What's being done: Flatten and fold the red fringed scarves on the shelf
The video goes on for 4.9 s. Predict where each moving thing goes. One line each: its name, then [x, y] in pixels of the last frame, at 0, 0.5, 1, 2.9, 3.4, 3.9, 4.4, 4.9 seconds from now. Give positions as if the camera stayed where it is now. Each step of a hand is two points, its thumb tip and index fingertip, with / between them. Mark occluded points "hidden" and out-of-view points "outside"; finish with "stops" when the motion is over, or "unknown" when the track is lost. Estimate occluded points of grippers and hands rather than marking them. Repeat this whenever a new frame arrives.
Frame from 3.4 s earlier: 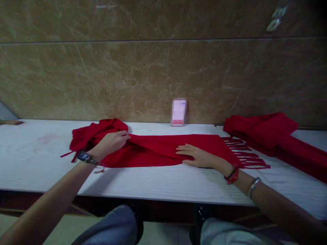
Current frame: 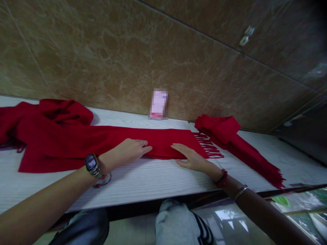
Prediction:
red fringed scarf: [112, 137] [113, 134] [114, 139] hidden [115, 149] [112, 149] [110, 149] [106, 141]
left hand: [140, 150]/[152, 149] [135, 149]/[144, 153] [126, 162]/[150, 157] unknown
right hand: [176, 161]/[170, 146] [177, 157]/[169, 150] [185, 159]/[174, 155] [147, 143]/[147, 135] [147, 143]/[146, 135] [139, 155]/[133, 145] [139, 154]/[133, 145] [139, 150]/[133, 143]

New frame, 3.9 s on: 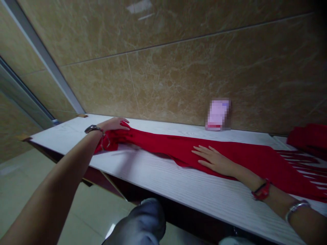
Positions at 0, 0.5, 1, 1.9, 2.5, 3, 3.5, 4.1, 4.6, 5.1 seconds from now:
red fringed scarf: [174, 152] [173, 152] [170, 145] [172, 142] [172, 141] [174, 145] [173, 147] [170, 148] stops
right hand: [198, 162]/[191, 152] [198, 162]/[191, 152] [198, 158]/[191, 150] [199, 162]/[193, 161] [202, 158]/[192, 154] [202, 161]/[190, 152] [202, 164]/[189, 159] [201, 169]/[189, 163] [200, 170]/[188, 162] [177, 133]/[176, 134]

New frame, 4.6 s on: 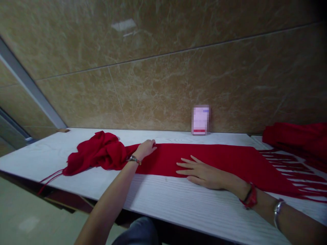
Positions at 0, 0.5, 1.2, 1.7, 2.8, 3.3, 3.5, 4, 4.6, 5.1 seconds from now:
red fringed scarf: [161, 160] [159, 161] [157, 158] [154, 160] [154, 159] [161, 159] [160, 159] [161, 157] stops
right hand: [188, 180]/[176, 173] [165, 142]/[164, 143] [166, 143]/[165, 143] [161, 147]/[157, 146] [161, 148]/[155, 144] [162, 144]/[159, 141] [160, 148]/[161, 140] [185, 156]/[187, 147] [232, 156]/[230, 147] [184, 160]/[184, 148]

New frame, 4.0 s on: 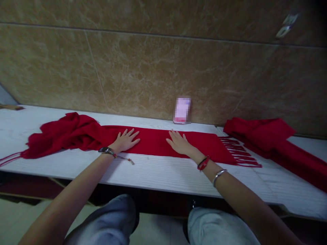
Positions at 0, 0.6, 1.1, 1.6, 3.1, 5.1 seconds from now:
right hand: [166, 140]/[168, 133] [202, 140]/[201, 135] [165, 142]/[165, 134] [215, 144]/[215, 138] [157, 142]/[157, 135] [157, 143]/[157, 136]

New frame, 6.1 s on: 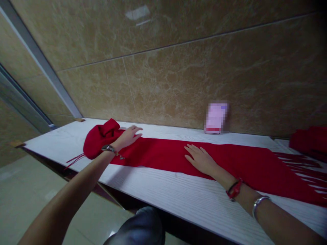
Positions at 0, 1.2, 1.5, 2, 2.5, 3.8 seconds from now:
left hand: [139, 134]/[141, 130] [131, 129]/[133, 128] [146, 148]/[150, 142] [160, 156]/[167, 148] [135, 159]/[148, 152] [133, 154]/[144, 146]
right hand: [187, 156]/[186, 147] [187, 156]/[186, 147] [187, 156]/[186, 147] [186, 156]/[183, 146] [180, 170]/[172, 165] [178, 170]/[171, 159]

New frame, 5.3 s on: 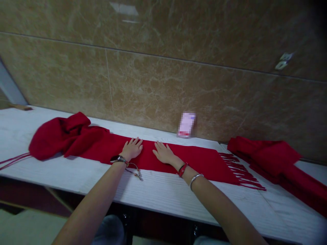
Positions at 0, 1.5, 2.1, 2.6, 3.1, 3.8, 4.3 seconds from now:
red fringed scarf: [143, 155] [145, 154] [144, 153] [144, 154] [137, 154] [135, 151] [138, 153]
right hand: [153, 150]/[155, 143] [166, 149]/[170, 141] [206, 164]/[202, 156] [171, 169]/[167, 159] [146, 169]/[142, 169] [142, 165]/[141, 166] [147, 166]/[145, 167]

